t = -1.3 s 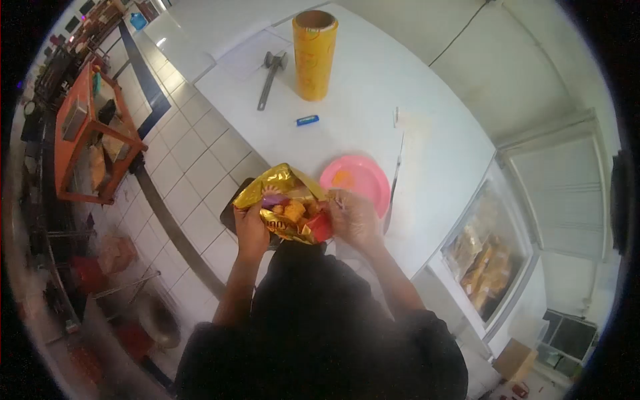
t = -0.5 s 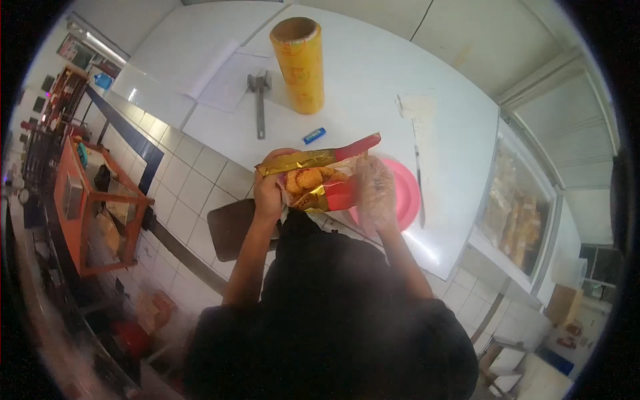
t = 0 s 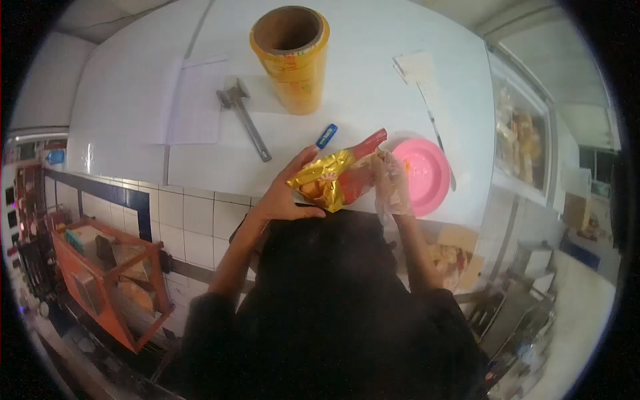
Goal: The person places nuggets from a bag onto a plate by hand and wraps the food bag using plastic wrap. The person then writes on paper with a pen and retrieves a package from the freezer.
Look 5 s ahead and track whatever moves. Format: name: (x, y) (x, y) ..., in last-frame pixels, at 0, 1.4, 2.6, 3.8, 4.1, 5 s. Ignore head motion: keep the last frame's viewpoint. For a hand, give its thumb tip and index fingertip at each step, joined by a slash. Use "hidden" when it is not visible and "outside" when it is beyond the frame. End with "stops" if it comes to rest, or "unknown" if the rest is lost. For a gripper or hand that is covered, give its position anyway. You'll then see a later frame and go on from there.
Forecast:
red and gold nugget bag: (335, 178) (325, 181) (345, 183) (328, 175) (341, 170) (318, 177)
left hand: (323, 199)/(319, 155) (294, 192)/(298, 192) (417, 172)/(413, 170) (328, 158)/(339, 159) (317, 174)/(336, 178) (307, 182)/(297, 150)
right hand: (373, 158)/(365, 162) (362, 201)/(352, 189) (429, 178)/(419, 167) (353, 171)/(358, 166) (355, 165)/(364, 156) (333, 188)/(352, 163)

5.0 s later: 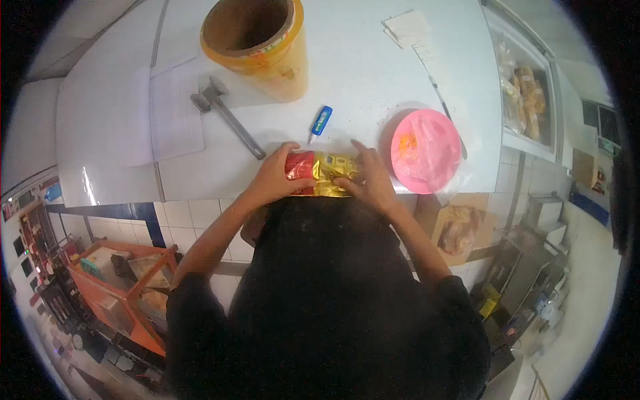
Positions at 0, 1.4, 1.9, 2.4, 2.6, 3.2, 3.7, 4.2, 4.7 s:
red and gold nugget bag: (320, 174) (312, 178) (328, 179) (288, 170) (270, 175) (240, 181) (220, 163) (231, 139) (223, 134)
yellow plastic wrap roll: (260, 48) (260, 48) (260, 48) (260, 48) (260, 48) (297, 64) (305, 73) (304, 78) (301, 78)
left hand: (308, 177)/(292, 144) (313, 198)/(322, 158) (327, 205)/(322, 152) (294, 190)/(281, 145) (285, 193)/(266, 155) (262, 190)/(237, 159) (246, 172)/(224, 143) (252, 149)/(234, 126) (239, 147)/(223, 127)
right hand: (338, 180)/(355, 149) (333, 170)/(346, 139) (335, 170)/(338, 163) (321, 144)/(315, 147) (231, 83)/outside (295, 61)/outside (354, 59)/(364, 25) (360, 85)/(352, 37) (345, 79)/(342, 33)

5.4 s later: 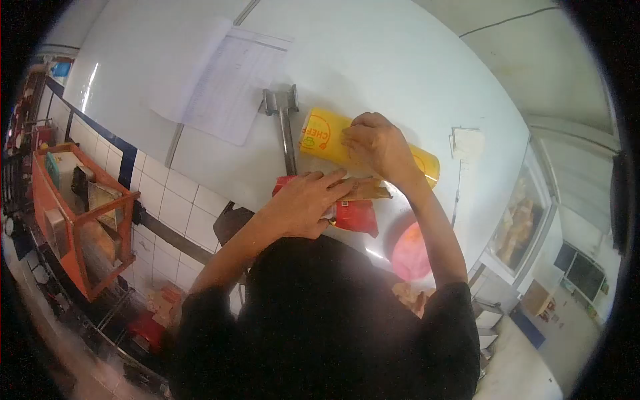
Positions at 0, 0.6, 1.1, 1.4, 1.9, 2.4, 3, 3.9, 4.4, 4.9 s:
red and gold nugget bag: (340, 207) (345, 205) (347, 203) (349, 204) (349, 204) (350, 204) (350, 202) (349, 194) (348, 196) (358, 186)
yellow plastic wrap roll: (362, 150) (347, 144) (365, 152) (366, 153) (364, 154) (365, 154) (364, 154) (365, 153) stops
left hand: (328, 221)/(354, 182) (331, 213)/(354, 184) (328, 208)/(357, 181) (328, 206)/(356, 179) (327, 206)/(347, 184) (328, 215)/(347, 184) (327, 210)/(359, 179) (328, 199)/(348, 174) (324, 200)/(348, 175) (341, 197)/(363, 172)
right hand: (352, 143)/(349, 133) (347, 128)/(350, 124) (358, 102)/(359, 100) (362, 116)/(361, 112) (372, 144)/(375, 134) (362, 126)/(364, 120) (362, 94)/(370, 88) (392, 156)/(396, 154) (404, 152)/(407, 152) (401, 145)/(402, 143)

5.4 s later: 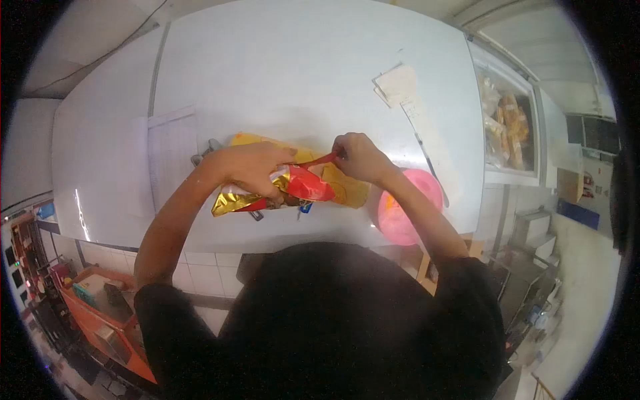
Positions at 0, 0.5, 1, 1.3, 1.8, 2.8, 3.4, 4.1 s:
red and gold nugget bag: (288, 187) (285, 197) (279, 214) (281, 216) (280, 218) (277, 241) (282, 230) (252, 238)
yellow plastic wrap roll: (303, 162) (301, 168) (301, 174) (301, 173) (302, 173) (302, 184) (291, 186) (320, 206)
left hand: (278, 202)/(287, 169) (272, 209)/(288, 177) (262, 221)/(286, 193) (260, 222)/(283, 196) (260, 224)/(285, 195) (263, 248)/(289, 220) (274, 256)/(282, 212) (248, 256)/(257, 219)
right hand: (334, 155)/(333, 143) (336, 140)/(338, 140) (343, 159)/(345, 154) (358, 151)/(360, 148) (329, 139)/(335, 132) (302, 146)/(306, 143) (302, 183)/(304, 175) (319, 200)/(321, 193)

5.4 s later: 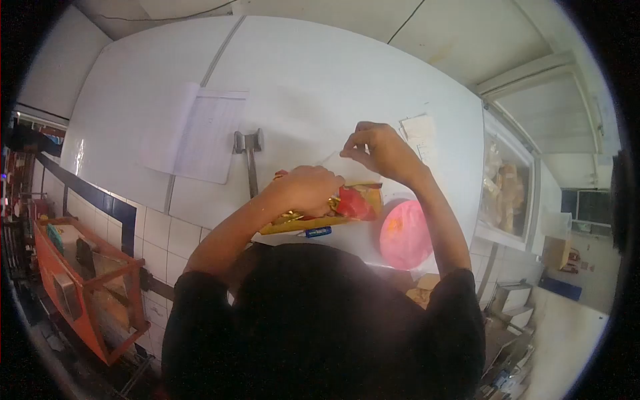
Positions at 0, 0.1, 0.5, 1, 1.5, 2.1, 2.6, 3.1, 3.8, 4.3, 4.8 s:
red and gold nugget bag: (335, 204) (336, 194) (328, 187) (308, 182) (310, 180) (317, 178) (315, 172) (316, 170) (328, 168) (332, 174) (322, 180)
left hand: (327, 210)/(332, 189) (331, 205)/(331, 184) (326, 193)/(326, 178) (289, 170)/(299, 162) (280, 175)/(282, 170) (286, 171)/(296, 170) (283, 146)/(283, 149) (310, 187)/(303, 164) (314, 178)/(328, 157) (313, 175)/(327, 162) (315, 188)/(317, 159)
right hand: (348, 152)/(350, 149) (346, 166)/(348, 162) (342, 194)/(342, 174) (345, 190)/(342, 174) (346, 189)/(346, 177) (356, 182)/(353, 170) (355, 179)/(348, 166) (350, 179)/(351, 171) (349, 175)/(343, 167) (340, 184)/(334, 159) (336, 198)/(337, 180)

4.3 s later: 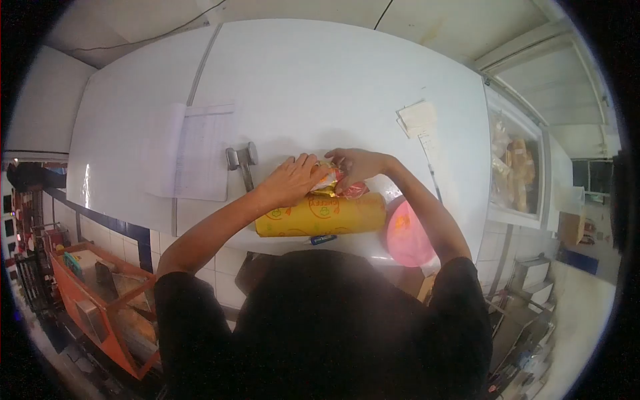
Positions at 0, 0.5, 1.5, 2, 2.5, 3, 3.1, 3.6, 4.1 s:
red and gold nugget bag: (329, 180) (319, 187) (320, 188) (330, 196) (320, 200) (327, 204) stops
left hand: (309, 185)/(322, 169) (313, 197)/(312, 166) (316, 204)/(316, 172) (315, 207)/(321, 182) (309, 218)/(316, 183) (306, 215)/(323, 182) (306, 221)/(322, 185) (304, 219)/(318, 183) (307, 203)/(324, 183)
right hand: (338, 190)/(330, 163) (335, 205)/(336, 185) (329, 201)/(330, 171) (343, 211)/(336, 181) (335, 207)/(337, 184) (339, 221)/(330, 193) (336, 221)/(329, 192) (330, 217)/(333, 184) (334, 220)/(334, 183)

